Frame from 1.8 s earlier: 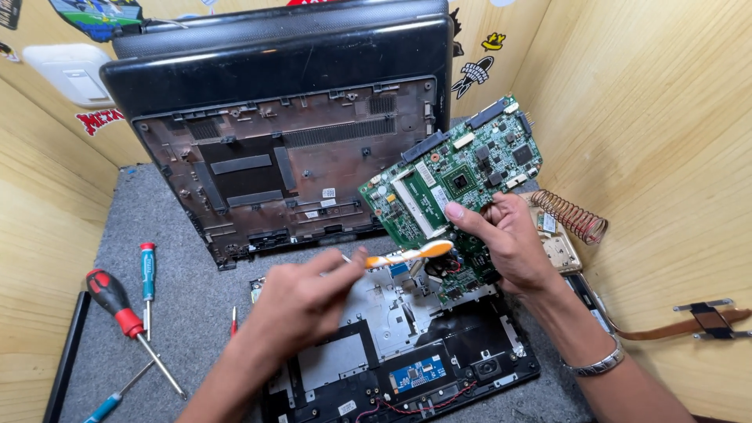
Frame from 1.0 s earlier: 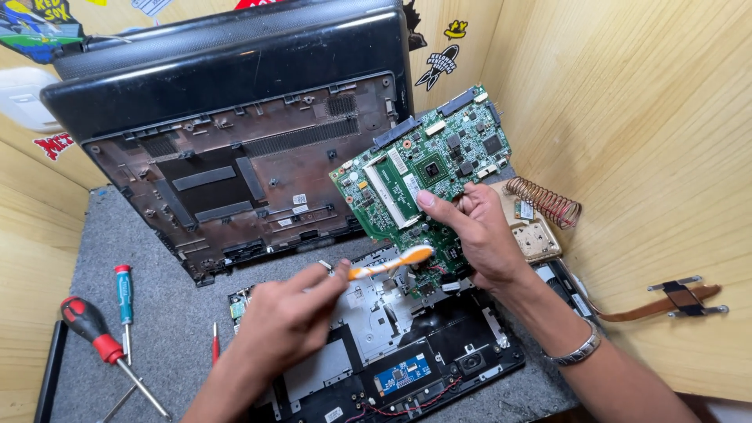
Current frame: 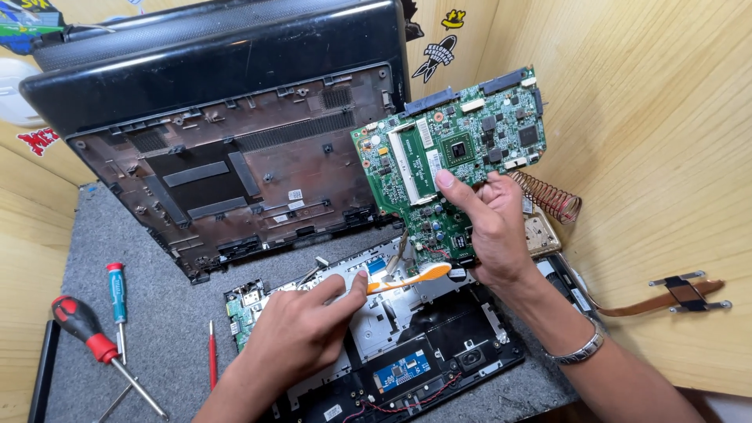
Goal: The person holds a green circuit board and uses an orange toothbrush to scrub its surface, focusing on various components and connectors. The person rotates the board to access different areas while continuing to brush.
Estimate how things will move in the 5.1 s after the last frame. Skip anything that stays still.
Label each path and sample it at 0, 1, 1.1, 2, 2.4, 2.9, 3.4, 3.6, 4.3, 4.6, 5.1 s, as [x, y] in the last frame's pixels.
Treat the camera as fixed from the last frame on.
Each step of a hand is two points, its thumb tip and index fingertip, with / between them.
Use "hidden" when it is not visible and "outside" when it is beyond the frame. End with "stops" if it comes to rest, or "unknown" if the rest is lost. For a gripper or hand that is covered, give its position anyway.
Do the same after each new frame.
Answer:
green circuit board: [447, 159] [453, 166] [459, 165] [423, 190] [384, 188] [429, 174] [417, 183] [412, 191] [451, 187] [478, 175] [467, 164]
orange and white toothbrush: [394, 283] [390, 275] [367, 265] [310, 298] [237, 299] [273, 288] [306, 301] [291, 285] [335, 279] [376, 276] [367, 270]
left hand: [337, 308]/[366, 281] [344, 304]/[363, 278] [324, 289]/[339, 267] [357, 310]/[321, 332] [310, 293]/[276, 323] [296, 282]/[272, 305] [312, 278]/[296, 299] [299, 276]/[283, 301] [346, 300]/[323, 305] [355, 296]/[341, 304] [344, 289]/[329, 298]
right hand: [442, 181]/[490, 205] [447, 185]/[470, 188] [452, 181]/[483, 188] [424, 207]/[382, 214] [388, 241]/[389, 216] [407, 219]/[428, 234] [396, 231]/[422, 247] [386, 246]/[390, 246] [396, 247]/[427, 242] [405, 213]/[420, 226] [407, 206]/[438, 252]

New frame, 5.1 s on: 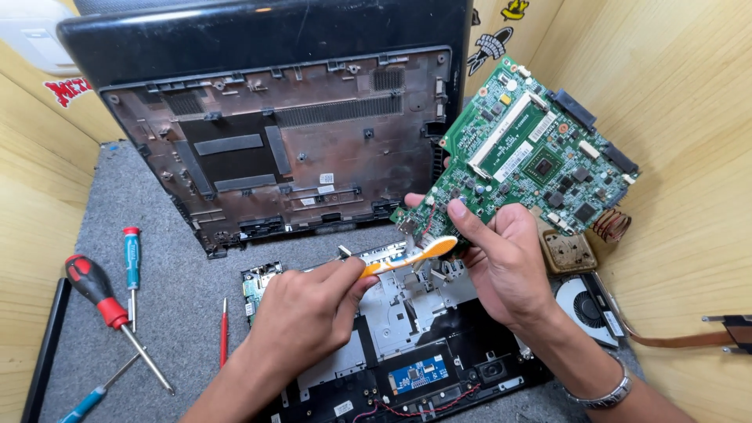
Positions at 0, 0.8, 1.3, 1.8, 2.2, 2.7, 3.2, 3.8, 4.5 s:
green circuit board: [526, 165] [498, 185] [494, 191] [503, 189] [469, 190] [438, 208] [432, 200] [432, 211] [424, 214]
orange and white toothbrush: [394, 263] [393, 269] [386, 255] [376, 251] [365, 242] [377, 255] [373, 249] [413, 282] [396, 262]
left hand: [367, 280]/[350, 288] [365, 284]/[347, 289] [367, 276]/[345, 289] [358, 273]/[337, 287] [342, 267]/[323, 276] [345, 268]/[346, 262] [332, 260]/[336, 250] [384, 305]/[380, 281] [367, 288]/[359, 282]
right hand: [452, 202]/[480, 255] [446, 212]/[405, 186] [448, 207]/[391, 217] [458, 203]/[414, 176] [458, 209]/[446, 256] [435, 246]/[475, 282] [444, 197]/[386, 227] [448, 207]/[479, 249] [460, 206]/[472, 240]

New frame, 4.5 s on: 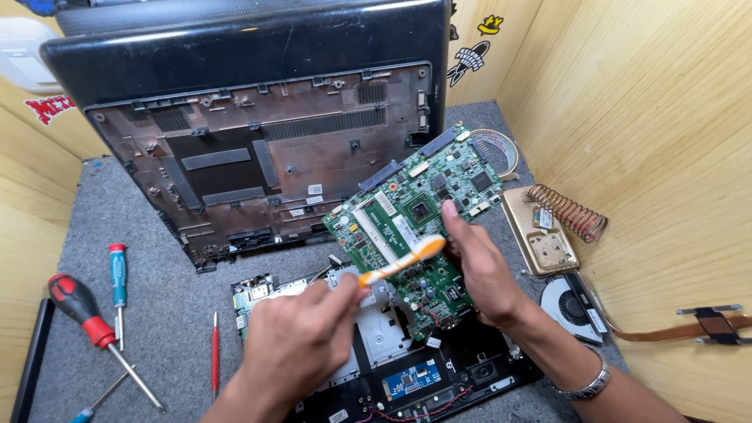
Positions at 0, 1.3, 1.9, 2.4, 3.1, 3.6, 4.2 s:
green circuit board: [414, 222] [413, 225] [414, 229] [416, 224] [414, 226] [419, 220] [399, 242]
orange and white toothbrush: [388, 269] [394, 280] [389, 278] [392, 279] [395, 275] [354, 244] [332, 233]
left hand: [360, 296]/[352, 291] [369, 303]/[360, 301] [357, 303]/[352, 297] [365, 302]/[350, 302] [369, 297]/[356, 298] [335, 271]/[323, 275] [306, 257]/[296, 269]
right hand: [448, 213]/[460, 245] [449, 218]/[443, 257] [447, 220]/[455, 254] [455, 215]/[436, 214] [440, 218]/[458, 253] [454, 206]/[464, 245] [423, 229]/[457, 257]

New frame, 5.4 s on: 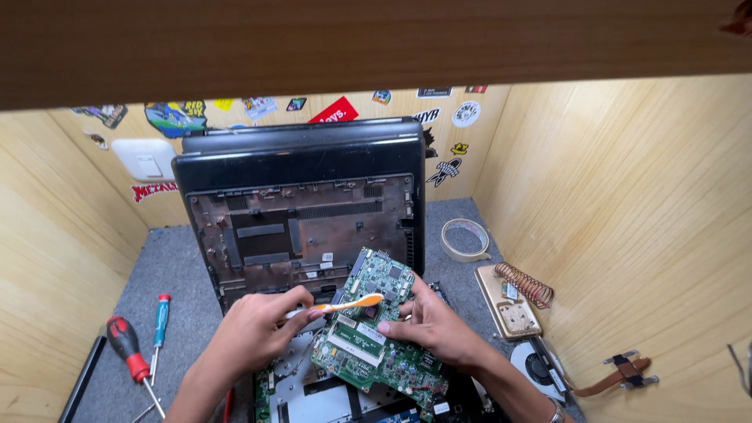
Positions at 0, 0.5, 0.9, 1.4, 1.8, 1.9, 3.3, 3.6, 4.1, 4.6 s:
green circuit board: [370, 325] [368, 341] [369, 347] [366, 354] [365, 356] [364, 355] [371, 341] [372, 332] [376, 324] [377, 320]
orange and white toothbrush: [334, 307] [332, 303] [344, 307] [333, 295] [350, 302] [332, 288] [346, 303] [328, 286] [317, 282] [321, 288]
left hand: [317, 315]/[306, 316] [313, 303]/[305, 301] [318, 303]/[310, 302] [318, 301]/[302, 299] [334, 308]/[317, 314] [316, 296]/[300, 293] [330, 310]/[319, 305] [313, 294]/[299, 288] [303, 287]/[292, 279] [303, 291]/[296, 281]
right hand: [379, 328]/[381, 271] [376, 340]/[391, 278] [378, 348]/[387, 285] [374, 353]/[371, 299] [374, 357]/[375, 309] [372, 357]/[372, 301] [380, 343]/[377, 293] [380, 335]/[378, 284] [385, 329]/[389, 269] [386, 327]/[394, 277]

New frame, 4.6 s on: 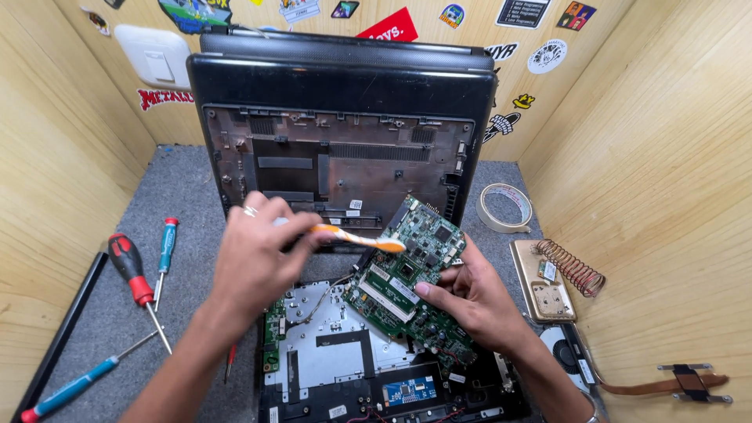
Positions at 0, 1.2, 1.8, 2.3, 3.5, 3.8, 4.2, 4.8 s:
green circuit board: [407, 281] [405, 281] [412, 270] [409, 277] [380, 316] [387, 305] [391, 299] [392, 298]
orange and white toothbrush: [349, 236] [370, 251] [379, 259] [391, 263] [360, 236] [344, 224] [356, 237] [347, 226]
left hand: [329, 237]/[321, 225] [354, 256]/[344, 241] [362, 261]/[350, 246] [373, 260]/[355, 257] [346, 236]/[318, 233] [329, 222]/[301, 228] [340, 235]/[316, 230] [329, 225]/[307, 222]
right hand: [418, 291]/[431, 237] [413, 293]/[427, 233] [422, 286]/[437, 232] [414, 292]/[428, 261] [394, 320]/[395, 251] [402, 312]/[398, 256] [404, 307]/[402, 247] [407, 306]/[407, 247]

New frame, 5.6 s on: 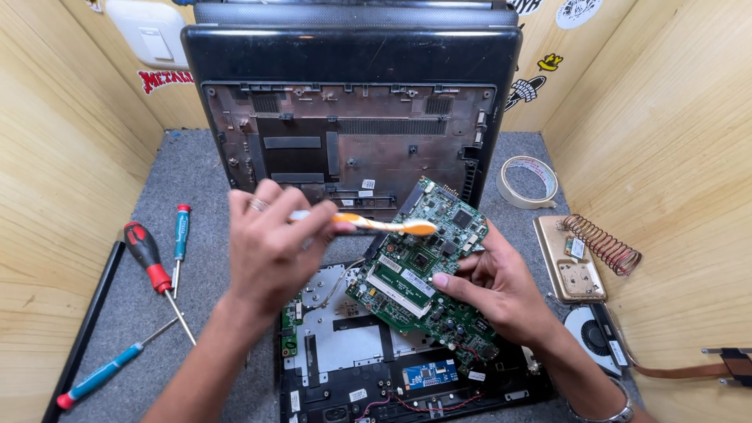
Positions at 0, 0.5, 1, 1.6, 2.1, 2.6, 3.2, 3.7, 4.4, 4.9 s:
green circuit board: [421, 273] [429, 260] [443, 241] [429, 243] [428, 251] [424, 258] [418, 275] [415, 312] [408, 302] [412, 302]
orange and white toothbrush: [370, 223] [381, 241] [395, 241] [359, 208] [354, 212] [356, 218] [379, 247] [383, 264] [379, 248] [398, 267]
left hand: [354, 220]/[334, 218] [364, 239]/[350, 228] [369, 234]/[362, 232] [335, 207]/[324, 204] [328, 203]/[320, 202] [334, 208]/[325, 207] [363, 244]/[352, 229] [371, 258]/[352, 243] [365, 251]/[346, 233] [383, 261]/[362, 252]
right hand: [436, 282]/[444, 218] [444, 274]/[451, 215] [463, 258]/[484, 213] [462, 265]/[473, 210] [453, 267]/[463, 199] [456, 273]/[464, 203] [442, 286]/[435, 229] [442, 316]/[448, 285] [430, 306]/[421, 272] [434, 307]/[414, 251]

